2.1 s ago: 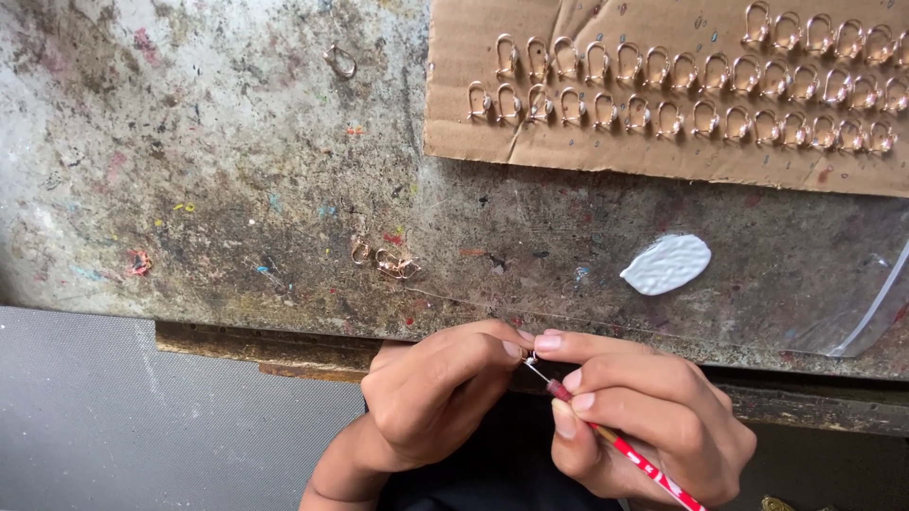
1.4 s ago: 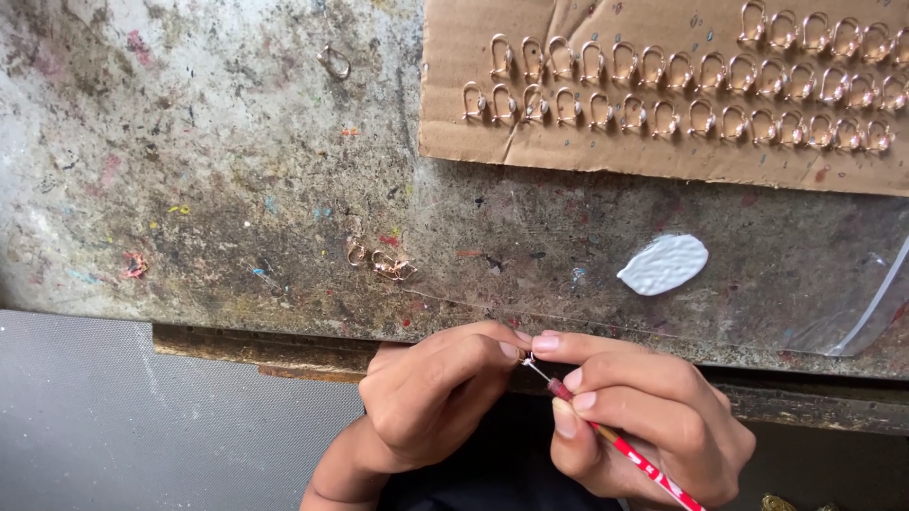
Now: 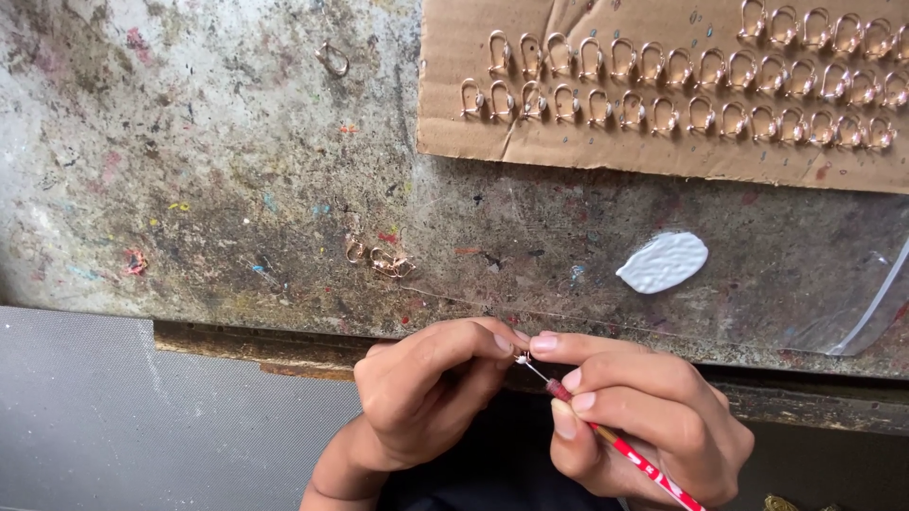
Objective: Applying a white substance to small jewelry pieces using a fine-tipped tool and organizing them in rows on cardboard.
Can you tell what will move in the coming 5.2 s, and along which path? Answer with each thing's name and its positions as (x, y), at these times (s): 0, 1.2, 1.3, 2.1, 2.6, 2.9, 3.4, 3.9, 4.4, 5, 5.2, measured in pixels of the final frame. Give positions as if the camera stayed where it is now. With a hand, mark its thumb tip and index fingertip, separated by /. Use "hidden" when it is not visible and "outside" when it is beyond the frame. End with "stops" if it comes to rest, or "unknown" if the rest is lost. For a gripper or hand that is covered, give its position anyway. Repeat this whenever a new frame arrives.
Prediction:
red fine-tipped applicator tool: (621, 446) (634, 447) (653, 464) (706, 499) (723, 505) (720, 500) (719, 497) (717, 495) (722, 493) (729, 482) (712, 468)
small rose-gold jewelry loop: (521, 356) (526, 362) (523, 366) (556, 453) (670, 170) (737, 6) (727, 12) (722, 17) (737, 16) stops
left hand: (501, 353)/(499, 344) (504, 361)/(508, 351) (501, 364)/(507, 355) (537, 454)/(537, 446) outside outside outside outside outside (506, 248)/(521, 167) (420, 310)/(394, 264)
right hand: (563, 400)/(583, 399) (571, 402)/(600, 393) (580, 409)/(611, 409) (651, 456)/(674, 450) (669, 456)/(681, 457) (662, 454)/(678, 456) (665, 451)/(678, 450) (666, 449)/(680, 447) (670, 446)/(682, 447) (671, 437)/(690, 434) (659, 428)/(687, 422)

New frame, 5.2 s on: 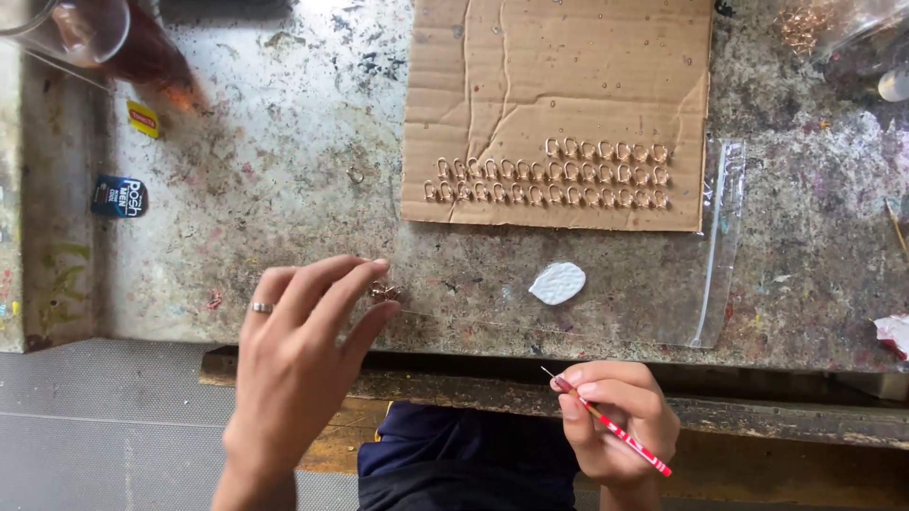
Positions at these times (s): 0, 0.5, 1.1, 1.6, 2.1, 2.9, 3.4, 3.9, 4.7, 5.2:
red fine-tipped applicator tool: (606, 423) (603, 422) (601, 421) (603, 422) (605, 420) (626, 356) (622, 360) (620, 358) (550, 393) (527, 390)
small rose-gold jewelry loop: hidden (375, 278) (361, 280) (366, 279) (414, 319) (482, 376) (479, 376) (477, 372) (468, 347) (464, 347)
left hand: (396, 299)/(381, 267) (357, 285)/(361, 273) (345, 288)/(348, 284) (359, 266)/(355, 278) (447, 411)/(430, 404) (474, 378)/(469, 373) (466, 371)/(466, 374) (472, 369)/(465, 370) (453, 345)/(455, 341) (448, 345)/(451, 338)
right hand: (569, 398)/(587, 392) (565, 393)/(581, 391) (564, 393)/(584, 394) (566, 396)/(585, 394) (576, 392)/(582, 396) (606, 329)/(621, 346) (599, 333)/(617, 349) (598, 332)/(615, 348) (506, 376)/(516, 381) (486, 363)/(500, 364)

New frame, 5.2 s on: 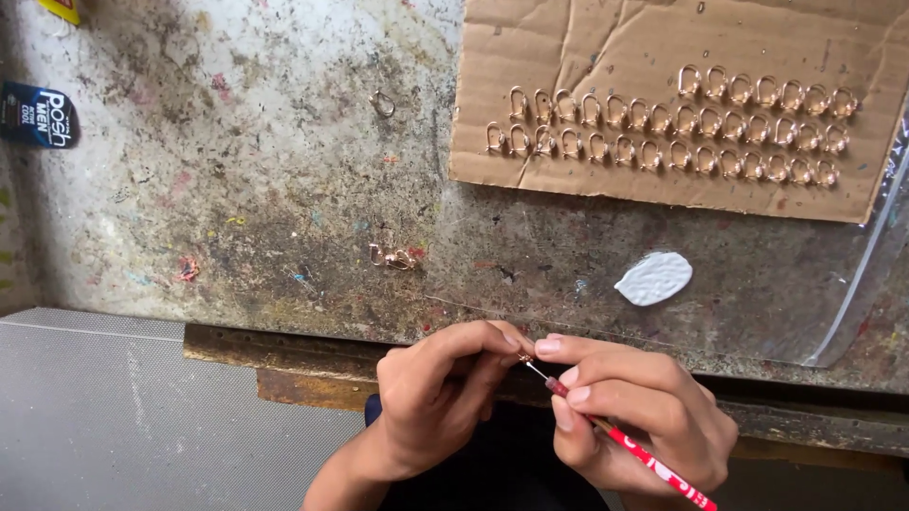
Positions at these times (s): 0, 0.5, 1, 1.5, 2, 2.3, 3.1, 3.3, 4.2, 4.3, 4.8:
red fine-tipped applicator tool: (622, 439) (621, 433) (622, 434) (619, 434) (616, 436) (616, 435) (614, 434) (614, 435) (724, 399) stops
right hand: (562, 391)/(581, 395) (564, 391)/(581, 391) (561, 390)/(577, 390) (559, 390)/(576, 390) (557, 393)/(573, 390) (558, 394)/(574, 391) (555, 392)/(572, 392) (558, 393)/(570, 391) (678, 331)/(698, 353) stops

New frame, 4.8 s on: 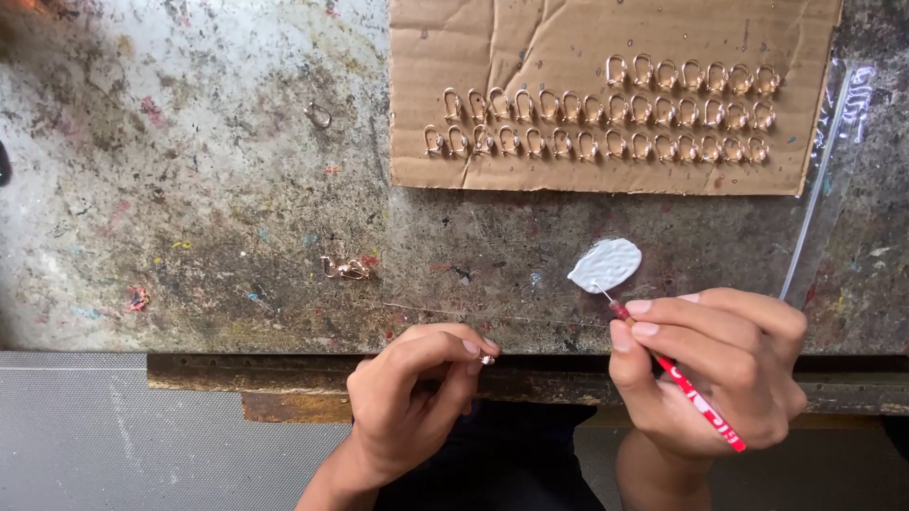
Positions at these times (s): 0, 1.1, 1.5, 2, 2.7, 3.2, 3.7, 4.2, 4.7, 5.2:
red fine-tipped applicator tool: (673, 372) (591, 427) (574, 422) stops
right hand: (626, 313)/(645, 333) (526, 391)/(534, 404) (510, 378)/(522, 385) (514, 381)/(526, 383) (512, 381)/(528, 381) (510, 382)/(526, 380) (513, 380)/(529, 380) (515, 381)/(528, 382) stops

